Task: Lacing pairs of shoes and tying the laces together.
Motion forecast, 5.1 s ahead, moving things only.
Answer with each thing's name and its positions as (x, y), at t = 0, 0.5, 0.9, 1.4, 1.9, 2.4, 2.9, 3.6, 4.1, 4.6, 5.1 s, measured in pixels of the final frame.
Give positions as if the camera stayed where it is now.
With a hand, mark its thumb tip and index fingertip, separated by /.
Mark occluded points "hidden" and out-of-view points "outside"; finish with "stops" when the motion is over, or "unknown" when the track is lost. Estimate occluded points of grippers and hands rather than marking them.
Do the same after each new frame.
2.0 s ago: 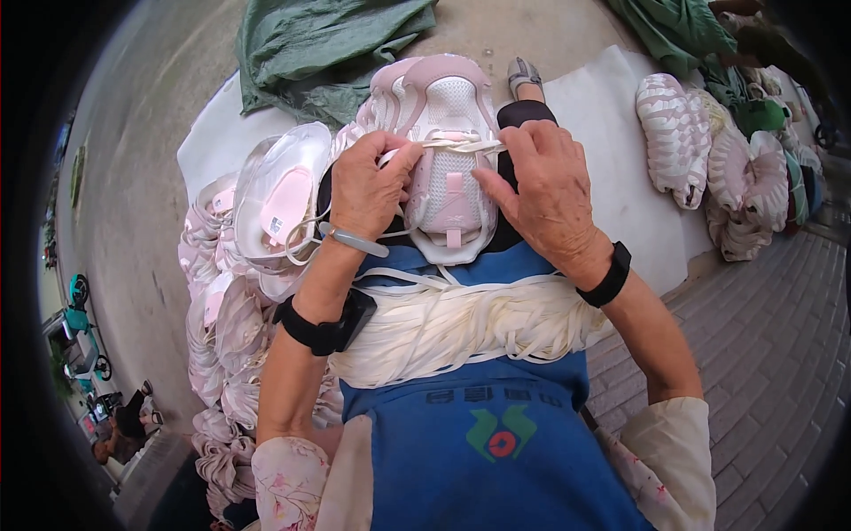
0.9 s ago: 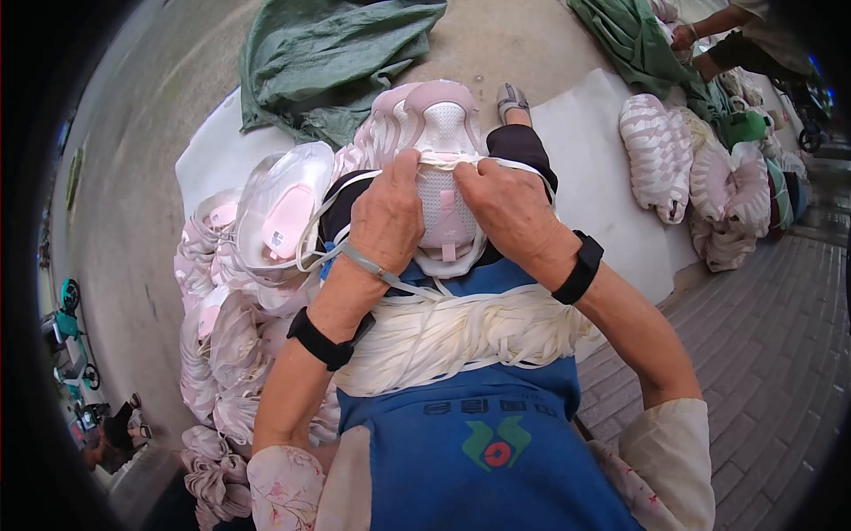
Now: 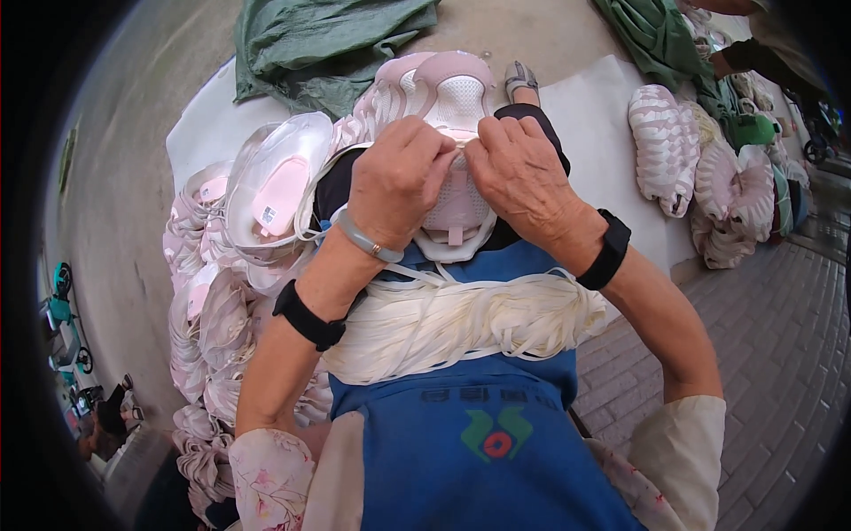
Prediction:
white flat shoelace: (456, 143) (425, 149) (436, 147) (428, 143) (468, 142) (468, 142) (451, 160) (463, 155) stops
left hand: (446, 157)/(448, 150) (438, 239)/(431, 237) (452, 223)/(448, 223) (435, 210)/(436, 212) (472, 168)/(462, 154) (458, 162)/(449, 159) (528, 463)/(524, 460) (452, 242)/(463, 271) (438, 205)/(434, 209) (424, 140)/(421, 136) (417, 141)/(405, 152)
right hand: (480, 168)/(485, 159) (483, 179)/(488, 171) (489, 176)/(493, 169) (482, 178)/(487, 169) (502, 176)/(506, 163) (488, 180)/(501, 156) (460, 286)/(454, 270) (555, 323)/(538, 292) (465, 215)/(452, 233) (454, 221)/(445, 238) (484, 236)/(483, 250)

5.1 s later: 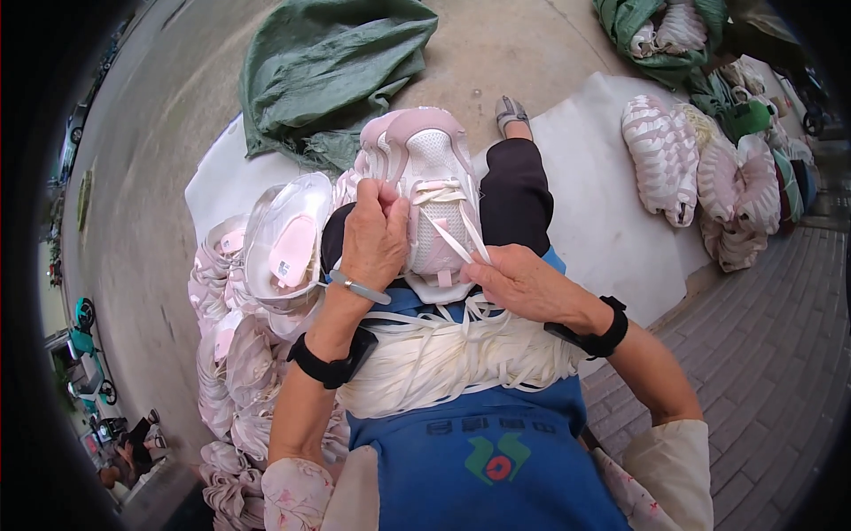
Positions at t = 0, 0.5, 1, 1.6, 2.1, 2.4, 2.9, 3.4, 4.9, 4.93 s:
white flat shoelace: (443, 204) (433, 211) (432, 202) (437, 193) (435, 189) (434, 189) (434, 187) (435, 199) stops
left hand: (403, 196)/(396, 207) (445, 228)/(453, 244) (435, 247)/(429, 257) (416, 205)/(397, 198) (417, 199)/(413, 190) (416, 199)/(411, 190) (418, 193)/(407, 188) (413, 213)/(398, 225) (428, 255)/(442, 237) (426, 256)/(436, 233)
right hand: (470, 279)/(473, 291) (471, 280)/(473, 272) (449, 211)/(453, 202) (465, 206)/(467, 196) (453, 218)/(446, 208) (452, 225)/(444, 200) (449, 226)/(442, 196) (477, 228)/(484, 209) (460, 306)/(445, 287) (463, 305)/(445, 282)

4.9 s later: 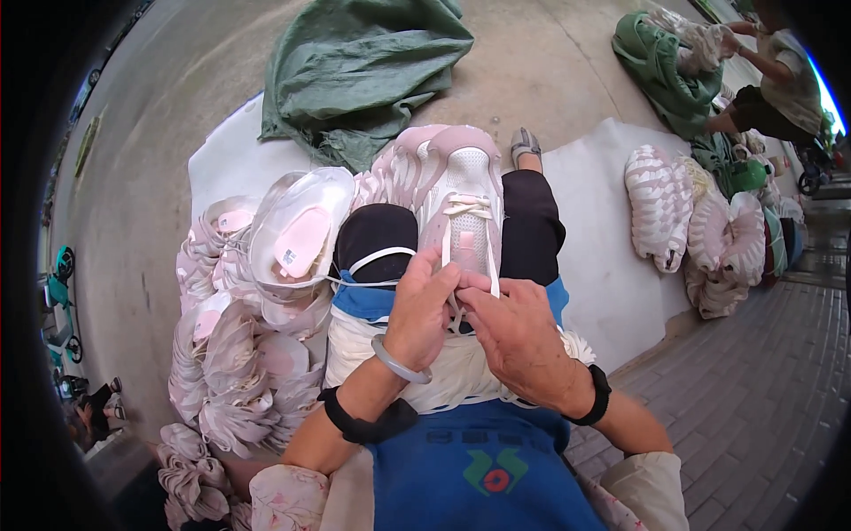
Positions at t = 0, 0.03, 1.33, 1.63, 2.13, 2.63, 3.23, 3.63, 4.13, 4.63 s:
left hand: (453, 266)/(464, 251) (452, 266)/(459, 247) (197, 319)/(202, 325) (143, 337)/(145, 341) (297, 251)/(309, 241) (409, 221)/(404, 221) (418, 247)/(414, 243) (421, 219)/(414, 218) (427, 217)/(422, 224) (428, 229)/(420, 222)
right hand: (479, 318)/(469, 298) (483, 318)/(471, 293) (561, 236)/(564, 253) (574, 226)/(574, 237) (547, 262)/(544, 262) (520, 281)/(524, 280) (522, 277)/(523, 269) (509, 221)/(512, 216) (515, 221)/(518, 219) (506, 232)/(510, 229)

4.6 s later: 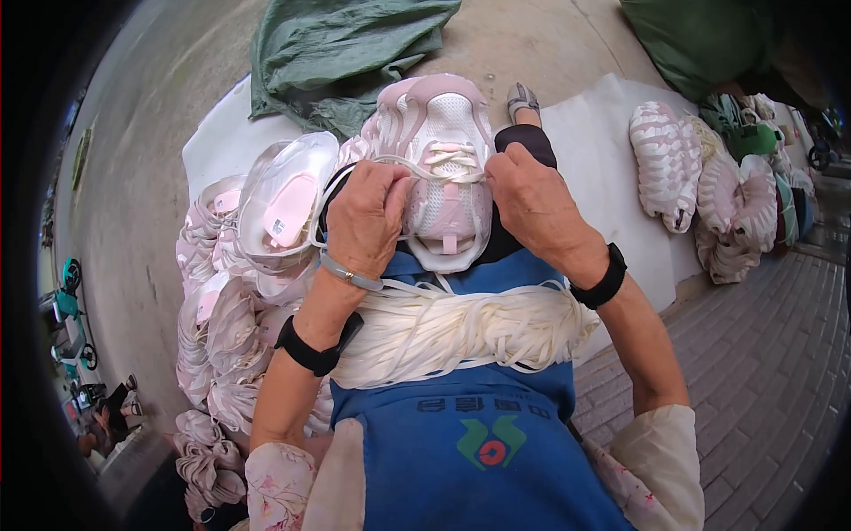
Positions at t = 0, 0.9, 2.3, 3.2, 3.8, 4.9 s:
left hand: (409, 182)/(401, 176) (413, 174)/(418, 155) (428, 296)/(423, 291) (432, 190)/(428, 184) (434, 185)/(431, 182) (432, 185)/(429, 175)
right hand: (495, 182)/(500, 179) (492, 186)/(491, 165) (475, 290)/(466, 279) (474, 219)/(469, 209) (464, 191)/(473, 186) (465, 192)/(463, 181)

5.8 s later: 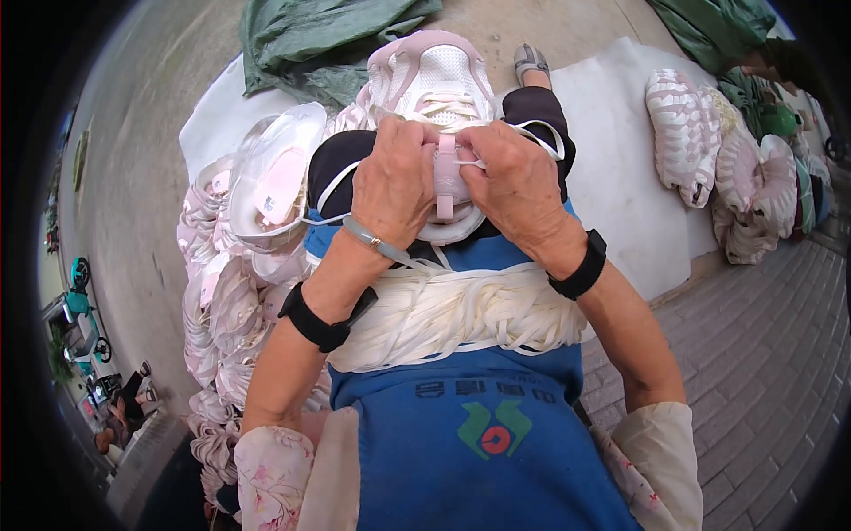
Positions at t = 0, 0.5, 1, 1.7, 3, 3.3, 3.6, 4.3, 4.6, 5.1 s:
white flat shoelace: (445, 117) (451, 123) (452, 143) (450, 130) (455, 131) (453, 127) (447, 118) stops
left hand: (430, 144)/(427, 135) (427, 150)/(432, 132) (601, 316)/(630, 295) (438, 164)/(432, 176) (420, 135)/(417, 128) (415, 147)/(421, 134) (432, 143)/(430, 134) (431, 143)/(431, 136) (430, 145)/(429, 141) (424, 143)/(428, 139)
right hand: (469, 164)/(467, 145) (484, 160)/(490, 147) (527, 125)/(521, 146) (500, 165)/(514, 159) (512, 185)/(508, 175) (505, 158)/(500, 149) (481, 143)/(477, 134) (482, 149)/(480, 141) (474, 145)/(480, 138) (473, 149)/(482, 149)

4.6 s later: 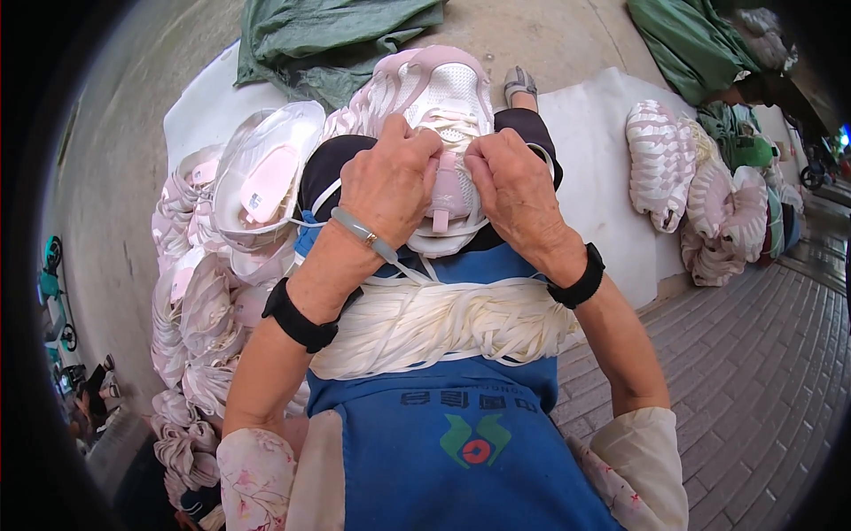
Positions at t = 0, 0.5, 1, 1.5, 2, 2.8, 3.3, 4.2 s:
right hand: (473, 164)/(479, 157) (471, 167)/(479, 168) (472, 166)/(477, 164) (468, 163)/(476, 167) (460, 163)/(459, 167) (456, 176)/(462, 163) (463, 182)/(464, 163) (459, 188)/(462, 166)

